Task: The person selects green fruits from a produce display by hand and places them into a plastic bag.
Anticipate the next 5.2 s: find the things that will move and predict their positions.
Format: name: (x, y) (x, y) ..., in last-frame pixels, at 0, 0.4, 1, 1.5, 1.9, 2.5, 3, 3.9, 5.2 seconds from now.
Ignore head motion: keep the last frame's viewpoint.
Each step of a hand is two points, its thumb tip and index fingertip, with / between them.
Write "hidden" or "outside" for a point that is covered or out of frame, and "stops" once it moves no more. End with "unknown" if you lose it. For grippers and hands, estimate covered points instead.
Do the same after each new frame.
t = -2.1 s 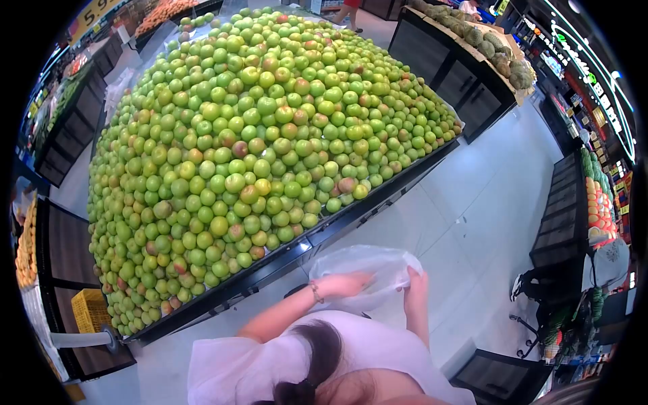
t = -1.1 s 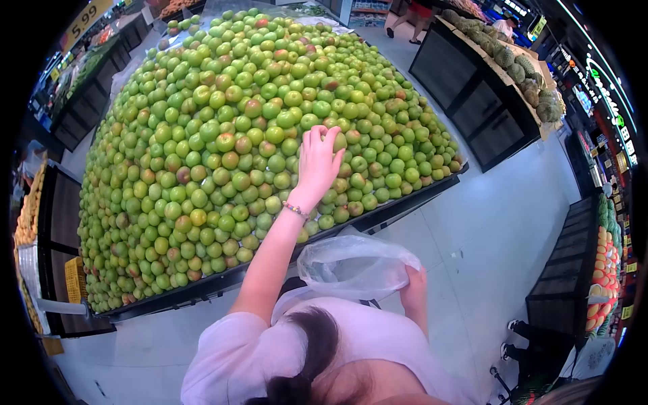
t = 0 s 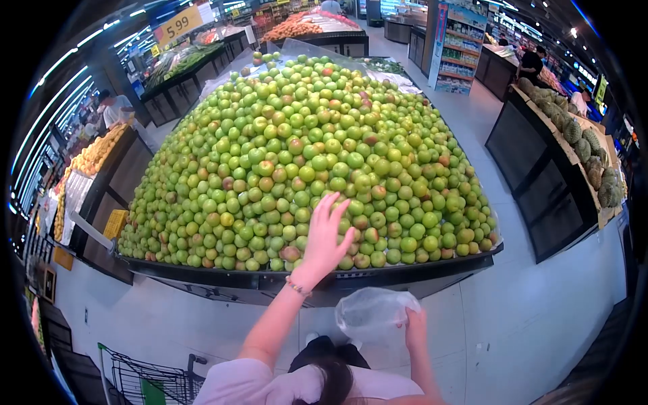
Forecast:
clear plastic bag: (375, 314) (357, 337) (274, 346) (300, 323) (349, 314) (406, 318) (388, 334) (260, 357) (284, 296)
green plum: hidden hidden hidden (356, 192) (366, 184) (403, 318) (391, 338) hidden (270, 302)
left hand: (351, 238)/(349, 216) (337, 334)/(331, 302) (249, 358)/(253, 361) (276, 338)/(281, 341) (315, 330)/(321, 332) (378, 318)/(384, 317) (362, 330)/(368, 327) (241, 359)/(245, 367) (254, 296)/(258, 303)
right hand: (406, 313)/(402, 308) (365, 345)/(364, 344) (321, 306)/(327, 286) (346, 204)/(349, 184) (364, 194)/(374, 178) (403, 306)/(398, 318) (385, 341)/(394, 335) (315, 296)/(312, 288) (286, 151)/(291, 136)

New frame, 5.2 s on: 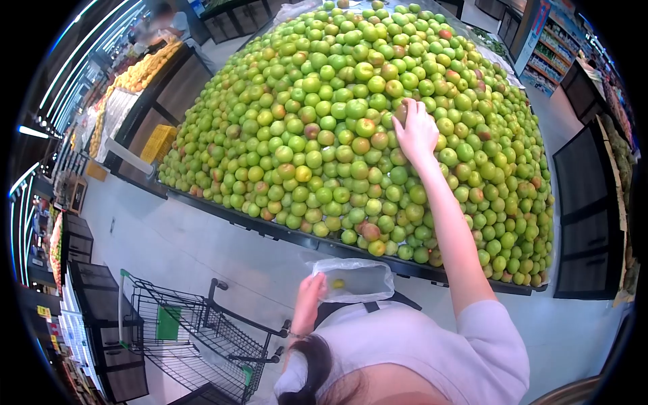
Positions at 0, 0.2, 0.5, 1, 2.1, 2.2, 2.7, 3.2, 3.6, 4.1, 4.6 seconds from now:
clear plastic bag: (353, 280) (362, 279) (366, 278) (369, 278) (338, 278) (331, 275) (288, 269) (289, 264) (297, 261) (288, 272) (261, 270)
green plum: (337, 285) (348, 279) (356, 278) (353, 279) (321, 283) (314, 281) (276, 275) (276, 268) (285, 262) hidden hidden
green plum with red blush: (402, 112) (405, 121) (422, 119) (427, 216) (332, 279) hidden hidden hidden hidden hidden hidden
green plum: hidden hidden hidden hidden hidden hidden (347, 112) (361, 120) (342, 199) (315, 280) (276, 272)
green plum: hidden hidden hidden hidden hidden hidden (362, 103) (362, 94) (339, 170) (307, 273) hidden
left hand: (321, 274)/(323, 283) (329, 272)/(331, 280) (333, 269)/(336, 278) (338, 269)/(339, 278) (306, 270)/(308, 279) (300, 271)/(303, 279) (264, 269)/(270, 273) (264, 260)/(268, 264) (271, 250)/(275, 255) (262, 258)/(269, 265) (236, 259)/(246, 261)
right hand: (397, 119)/(408, 103) (399, 128)/(411, 110) (415, 124)/(428, 108) (438, 194)/(417, 214) (346, 263)/(337, 256) (349, 202)/(345, 185) (344, 122)/(342, 102) (368, 95)/(364, 84) (346, 164)/(326, 159) (309, 263)/(305, 270) (268, 259)/(266, 267)

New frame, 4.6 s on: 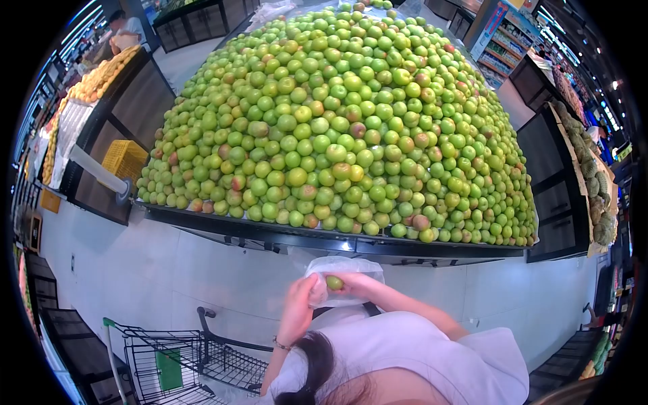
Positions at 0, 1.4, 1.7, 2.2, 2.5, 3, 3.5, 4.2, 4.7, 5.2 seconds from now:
clear plastic bag: (344, 280) (283, 266) (289, 256) (297, 252) (298, 253) (293, 258) (291, 261) (299, 263) (312, 249) (332, 244)
green plum: hidden (353, 80) (358, 72) (385, 67) (376, 76) hidden hidden hidden hidden hidden
left hand: (310, 277)/(320, 276) (246, 269)/(250, 280) (251, 258)/(255, 267) (258, 250)/(262, 259) (260, 250)/(262, 262) (257, 254)/(259, 266) (257, 257)/(259, 269) (263, 262)/(269, 268) (277, 246)/(280, 254) (297, 236)/(303, 238)
right hand: (324, 271)/(320, 280) (349, 92)/(346, 75) (354, 82)/(363, 59) (378, 81)/(399, 45) (376, 90)/(375, 66) (357, 95)/(355, 77) (346, 111)/(344, 94) (348, 114)/(349, 102) (357, 122)/(355, 107) (397, 192)/(401, 166)

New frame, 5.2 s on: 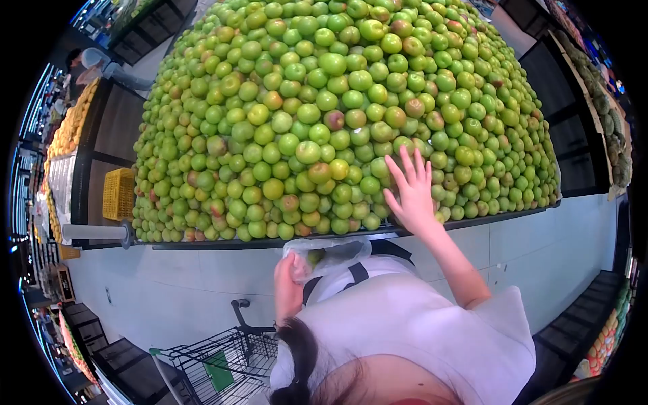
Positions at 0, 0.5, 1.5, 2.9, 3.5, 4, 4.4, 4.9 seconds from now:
clear plastic bag: (327, 255) (323, 264) (239, 343) (195, 289) (194, 278) (177, 274) (169, 270) (162, 275)
green plum: hidden hidden hidden hidden (164, 147) (145, 153) (141, 221) (193, 275)
green plum: hidden hidden hidden hidden hidden (136, 141) (132, 206) (183, 269)
left hand: (288, 256)/(295, 256) (285, 264)/(291, 268) (220, 345)/(225, 340) (178, 303)/(181, 308) (174, 284)/(177, 292) (160, 279)/(163, 283) (152, 271)/(156, 272) (148, 272)/(151, 274)
right hand: (392, 185)/(391, 154) (383, 180)/(374, 161) (249, 334)/(254, 332) (154, 169)/(146, 154) (169, 153)/(158, 144) (136, 144)/(137, 132) (130, 200)/(130, 203) (178, 266)/(187, 268)

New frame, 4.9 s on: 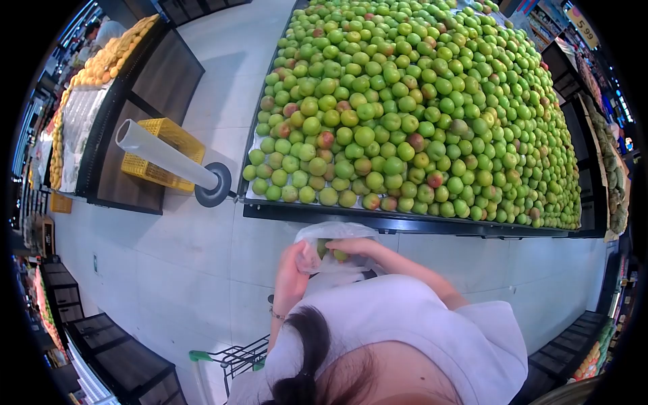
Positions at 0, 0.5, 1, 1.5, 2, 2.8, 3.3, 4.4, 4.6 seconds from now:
clear plastic bag: (335, 247) (309, 244) (296, 244) (293, 247) (291, 247) (312, 255) (322, 287) (208, 286) (196, 276)
green plum: (341, 254) (317, 242) (295, 243) (292, 245) (292, 245) hidden hidden hidden hidden
green plum: hidden hidden hidden (369, 93) (379, 94) (316, 267) (336, 278) hidden hidden
green plum: hidden hidden hidden (368, 74) (383, 73) (306, 254) hidden hidden hidden
left hand: (299, 243)/(306, 245) (274, 245)/(280, 249) (263, 244)/(265, 255) (258, 246)/(264, 247) (260, 246)/(265, 248) (278, 254)/(288, 252) (287, 291)/(293, 296) (174, 289)/(176, 298) (165, 277)/(169, 276)
right hand: (324, 241)/(324, 245) (323, 247)/(319, 237) (363, 119)/(362, 102) (372, 94)/(355, 77) (383, 82)/(388, 73) (302, 258)/(300, 257) (324, 265)/(321, 274) (219, 276)/(223, 280) (208, 268)/(216, 275)

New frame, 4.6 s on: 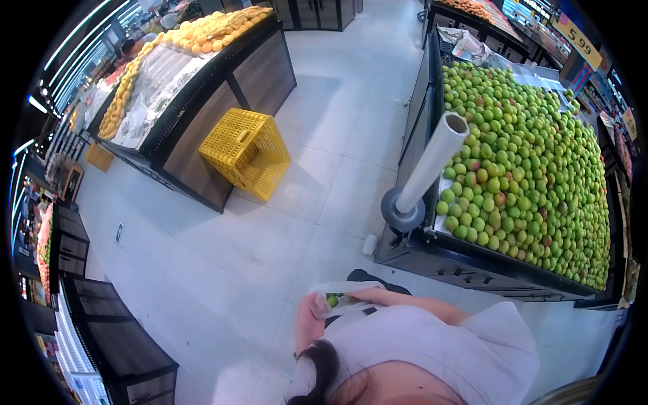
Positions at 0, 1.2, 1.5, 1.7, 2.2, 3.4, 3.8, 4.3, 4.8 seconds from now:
clear plastic bag: (342, 299) (336, 131) (337, 95) (341, 77) (378, 66) (411, 45) (416, 45) stops
green plum: hidden hidden hidden hidden hidden (474, 56) (413, 44) (417, 44) (417, 40)
left hand: (312, 295)/(319, 294) (321, 108)/(321, 111) (326, 78)/(324, 81) (333, 68)/(329, 70) (364, 53)/(362, 54) (410, 40)/(408, 40) (416, 40)/(416, 41) (415, 37)/(416, 41) (413, 35)/(414, 38)
right hand: (347, 292)/(348, 300) (348, 147)/(348, 149) (343, 106)/(345, 108) (361, 89)/(361, 90) (448, 67)/(452, 65) (470, 55)/(477, 56) (419, 43)/(415, 44) (434, 41)/(437, 45) (464, 70)/(471, 70)

